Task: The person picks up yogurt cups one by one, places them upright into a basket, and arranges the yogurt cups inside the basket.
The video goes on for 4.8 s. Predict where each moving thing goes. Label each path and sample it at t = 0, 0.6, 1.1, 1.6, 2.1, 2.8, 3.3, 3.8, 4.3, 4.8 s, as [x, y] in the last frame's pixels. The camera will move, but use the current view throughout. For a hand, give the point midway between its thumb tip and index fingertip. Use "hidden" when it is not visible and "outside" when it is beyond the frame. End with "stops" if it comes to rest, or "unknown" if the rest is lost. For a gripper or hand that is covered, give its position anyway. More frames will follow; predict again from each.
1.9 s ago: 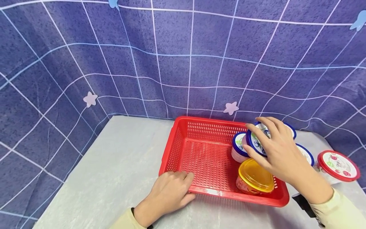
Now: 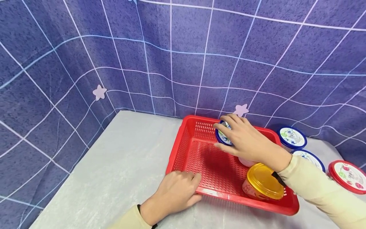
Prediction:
blue-lidded yogurt cup: [226, 135] [221, 139] [221, 143] [225, 144] [228, 145] stops
right hand: [211, 136] [206, 140] [207, 143] [211, 145] [219, 142] [236, 142] [244, 144] [253, 146] [266, 148] [283, 151]

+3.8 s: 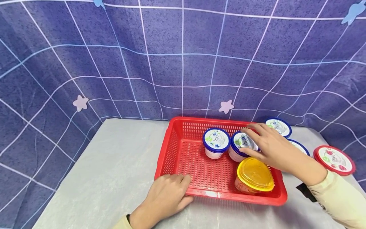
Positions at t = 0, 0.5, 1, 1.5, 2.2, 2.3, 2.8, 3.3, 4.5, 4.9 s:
right hand: [238, 141] [250, 143] [267, 144] [282, 144] [295, 145] [296, 144] [309, 143] [314, 143] [311, 148] [317, 144]

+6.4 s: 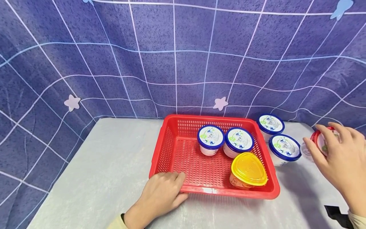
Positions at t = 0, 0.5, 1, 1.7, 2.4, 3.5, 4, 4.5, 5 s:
red-lidded strawberry yogurt cup: [323, 144] [314, 146] [310, 146] [289, 143] [264, 137] [227, 142] [212, 150] [208, 160] [208, 166]
right hand: [308, 133] [298, 136] [293, 140] [270, 137] [246, 136] [207, 146] [193, 157] [188, 169] [189, 174]

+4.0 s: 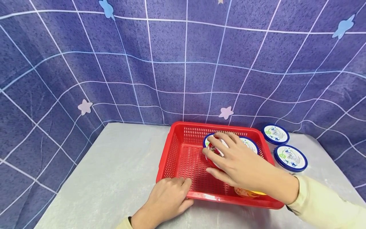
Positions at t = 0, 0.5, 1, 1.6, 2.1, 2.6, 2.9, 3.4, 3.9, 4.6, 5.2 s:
red-lidded strawberry yogurt cup: [220, 156] [215, 166] [214, 171] [215, 173] [216, 174] stops
right hand: [201, 161] [195, 174] [196, 178] [198, 178] [197, 178] [201, 178] [206, 176] [215, 169] [226, 163] [239, 155] [256, 150]

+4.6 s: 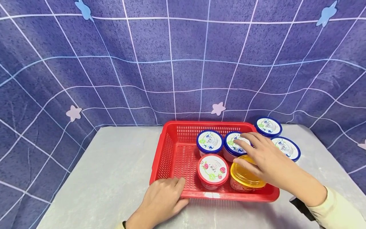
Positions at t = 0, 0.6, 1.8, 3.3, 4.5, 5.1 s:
blue-lidded yogurt cup: [284, 150] [284, 150] [284, 150] [281, 151] [285, 145] [285, 140]
right hand: [230, 151] [247, 145] [266, 140] [266, 143] [272, 139] [273, 135]

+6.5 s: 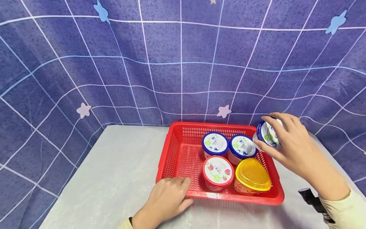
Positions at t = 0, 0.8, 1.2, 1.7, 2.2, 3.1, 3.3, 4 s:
blue-lidded yogurt cup: [268, 134] [248, 130] [233, 130] [215, 131] [202, 134] [188, 135] [186, 137] [182, 142]
right hand: [256, 131] [234, 130] [218, 130] [199, 134] [187, 137] [173, 138] [171, 140] [168, 144]

